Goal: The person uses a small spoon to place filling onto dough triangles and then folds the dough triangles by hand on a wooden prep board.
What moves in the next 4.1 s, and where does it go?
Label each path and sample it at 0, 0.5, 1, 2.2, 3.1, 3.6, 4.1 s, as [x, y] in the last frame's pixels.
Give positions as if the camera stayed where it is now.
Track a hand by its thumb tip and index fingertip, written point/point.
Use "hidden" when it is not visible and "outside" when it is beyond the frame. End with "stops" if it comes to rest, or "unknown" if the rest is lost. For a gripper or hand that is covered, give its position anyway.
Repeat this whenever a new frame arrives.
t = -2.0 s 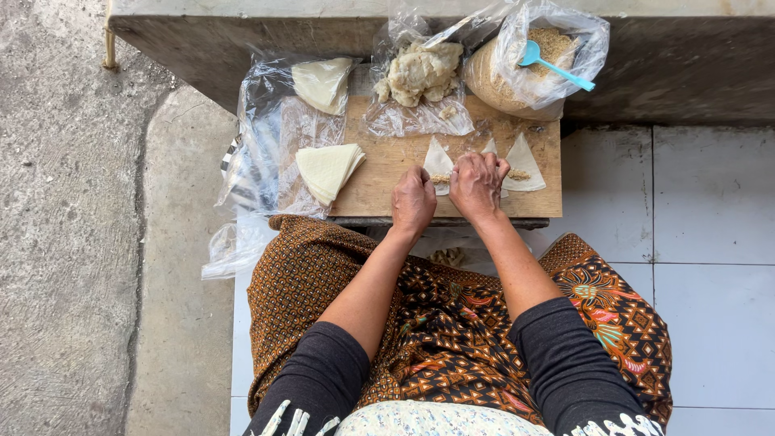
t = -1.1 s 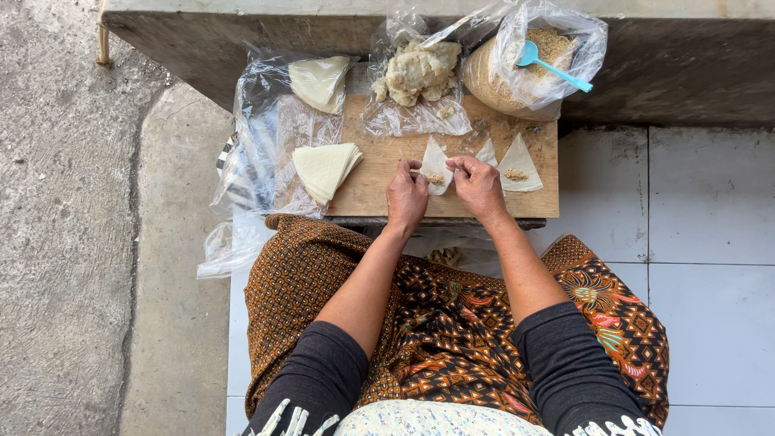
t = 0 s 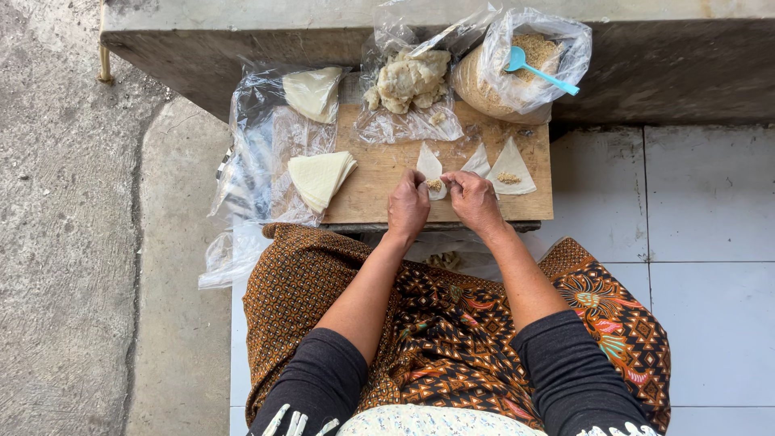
left hand: [423, 183]/[421, 180] [422, 187]/[413, 166] [430, 191]/[416, 179] [425, 187]/[428, 183] [424, 186]/[422, 181] [422, 184]/[417, 180] [420, 177]/[418, 177]
right hand: [453, 183]/[445, 175] [454, 185]/[444, 176] [453, 190]/[442, 180] [442, 195]/[438, 185] [443, 188]/[438, 180] [438, 181]/[443, 177] [438, 177]/[440, 174]

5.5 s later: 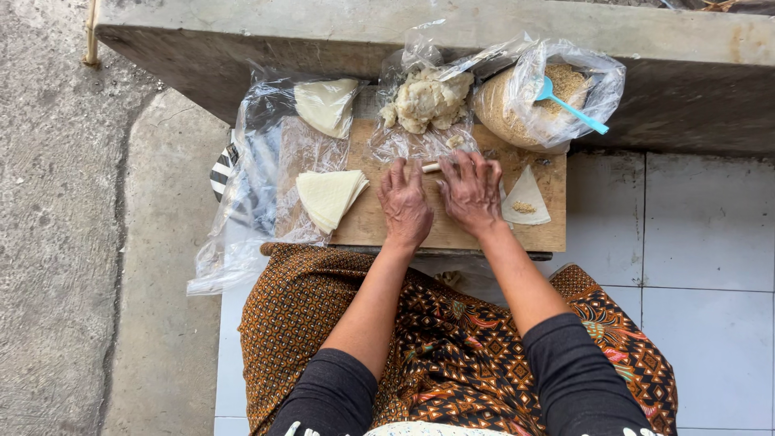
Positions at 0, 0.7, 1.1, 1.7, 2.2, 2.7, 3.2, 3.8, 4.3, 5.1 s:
dough triangle with filling: [431, 167] [431, 159] [414, 186] [420, 248] [440, 273] hidden hidden hidden hidden hidden
left hand: [419, 187]/[415, 158] [401, 214]/[402, 207] [402, 209]/[403, 205] [408, 240]/[420, 242] [429, 260]/[431, 264] [451, 228]/[439, 228] [496, 211]/[486, 204] [503, 205]/[501, 198] [501, 209]/[501, 194] [508, 216]/[506, 211]
right hand: [442, 185]/[444, 162] [436, 172]/[440, 160] [419, 196]/[422, 190] [429, 255]/[428, 245] [439, 279]/[444, 268] [500, 236]/[497, 241] [524, 219]/[530, 217] [529, 214]/[530, 205] [533, 219]/[527, 210] [524, 214]/[524, 209]

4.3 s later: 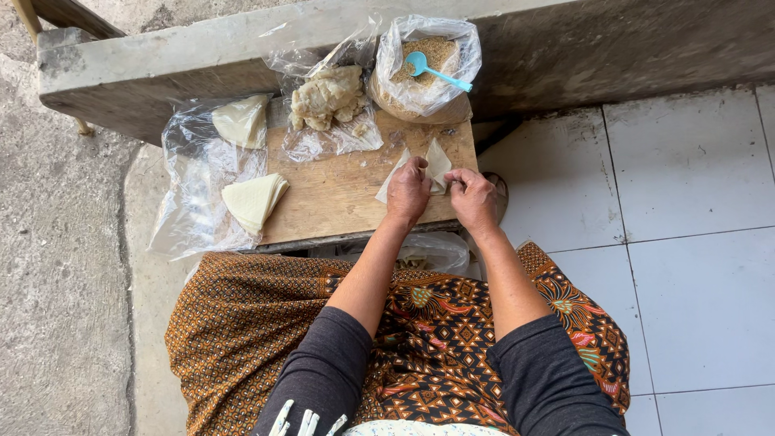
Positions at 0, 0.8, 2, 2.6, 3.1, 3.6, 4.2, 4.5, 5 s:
dough triangle with filling: [437, 168] [440, 166] [439, 165] [439, 162] [437, 161] [437, 158] [439, 156] [422, 195] [404, 257]
left hand: [428, 180]/[424, 165] [436, 185]/[435, 181] [427, 174]/[430, 172] [428, 174]/[428, 167] [433, 189]/[429, 164] [433, 175]/[429, 152] [423, 156]/[428, 151] [424, 197]/[420, 201] [399, 256]/[402, 248]
right hand: [456, 182]/[449, 175] [449, 179]/[448, 174] [446, 172]/[446, 171] [448, 174]/[446, 168] [442, 181]/[444, 161] [443, 172]/[446, 143] [438, 163]/[442, 151] [429, 201]/[428, 186] [430, 217]/[434, 218]

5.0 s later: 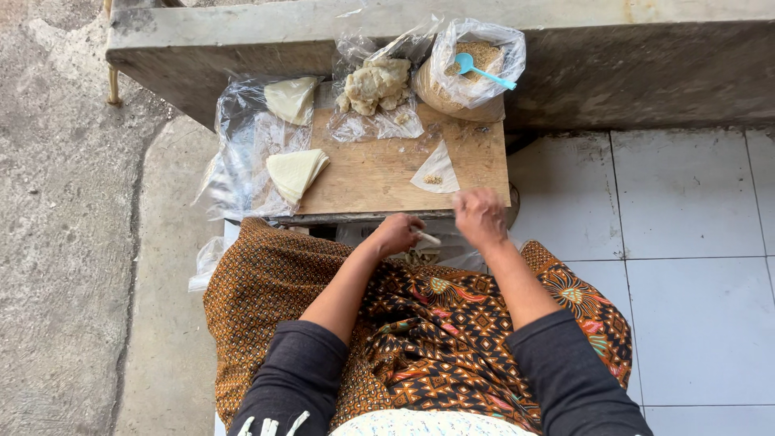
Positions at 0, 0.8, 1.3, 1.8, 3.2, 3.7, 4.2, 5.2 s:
dough triangle with filling: [436, 172] [434, 163] [439, 158] [436, 156] [436, 148] [436, 145] [437, 150] [434, 139]
left hand: [421, 236]/[423, 229] [408, 182]/[407, 176] [420, 180]/[420, 174] [428, 184]/[423, 167] [433, 183]/[434, 181] [423, 179]/[425, 178] [428, 181]/[424, 172] [428, 191]/[425, 164]
right hand: [455, 200]/[458, 203] [449, 188]/[454, 185] [446, 185]/[446, 178] [452, 183]/[448, 173] [445, 182]/[444, 175] [442, 187]/[441, 178] [441, 181]/[446, 179] [441, 185]/[446, 163]

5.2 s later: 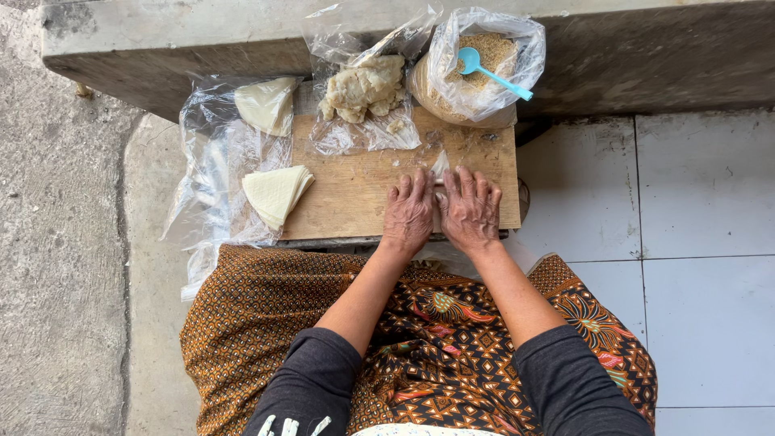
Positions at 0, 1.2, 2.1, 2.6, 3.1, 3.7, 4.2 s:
dough triangle with filling: [438, 174] [451, 154] [378, 271] hidden hidden hidden hidden
small stack of dough triangles: hidden hidden hidden hidden [281, 186] [296, 167] [305, 218]
left hand: [428, 203]/[425, 172] [393, 227]/[397, 220] [376, 257]/[377, 260] [412, 333]/[409, 328] [318, 259]/[322, 256] [281, 202]/[296, 199] [273, 199]/[310, 191]
right hand: [443, 198]/[450, 173] [459, 162]/[461, 152] [385, 284]/[383, 275] [413, 247]/[418, 239] [288, 209]/[284, 186] [305, 163]/[303, 163] [303, 223]/[304, 216]

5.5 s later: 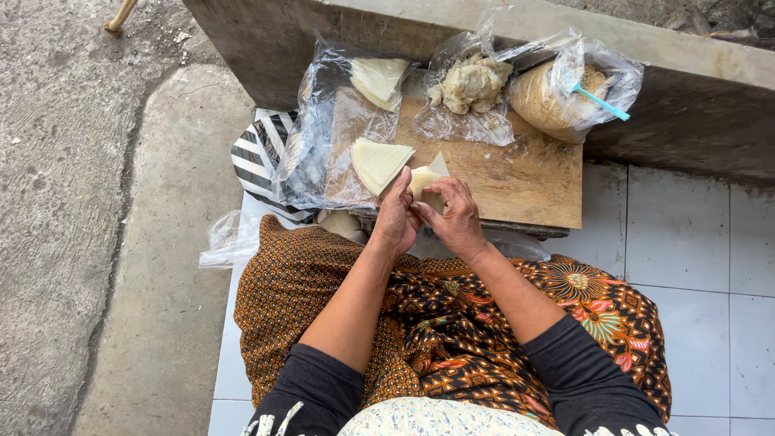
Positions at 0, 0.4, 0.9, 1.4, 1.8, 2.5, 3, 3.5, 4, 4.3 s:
small stack of dough triangles: [423, 184] [418, 197] [412, 192] [433, 201] [442, 207] [441, 202] [469, 217] [472, 218] [465, 216] [464, 217]
thin plain dough triangle: hidden [436, 193] [473, 174] [475, 178] stops
left hand: [400, 168]/[425, 173] [417, 180]/[426, 178] [403, 179]/[407, 174] [420, 182]/[431, 186] [427, 184]/[447, 195] [431, 186]/[436, 186] [457, 195]/[468, 201] [459, 199]/[468, 204] [459, 203]/[460, 203] [460, 204]/[461, 204]
right hand: [420, 207]/[429, 191] [443, 193]/[437, 188] [479, 197]/[473, 189] [469, 200]/[470, 191] [452, 209]/[450, 202] [512, 196]/[510, 196] [491, 218]/[492, 206] [491, 214]/[488, 210] [539, 204]/[534, 203] [553, 204]/[544, 201]

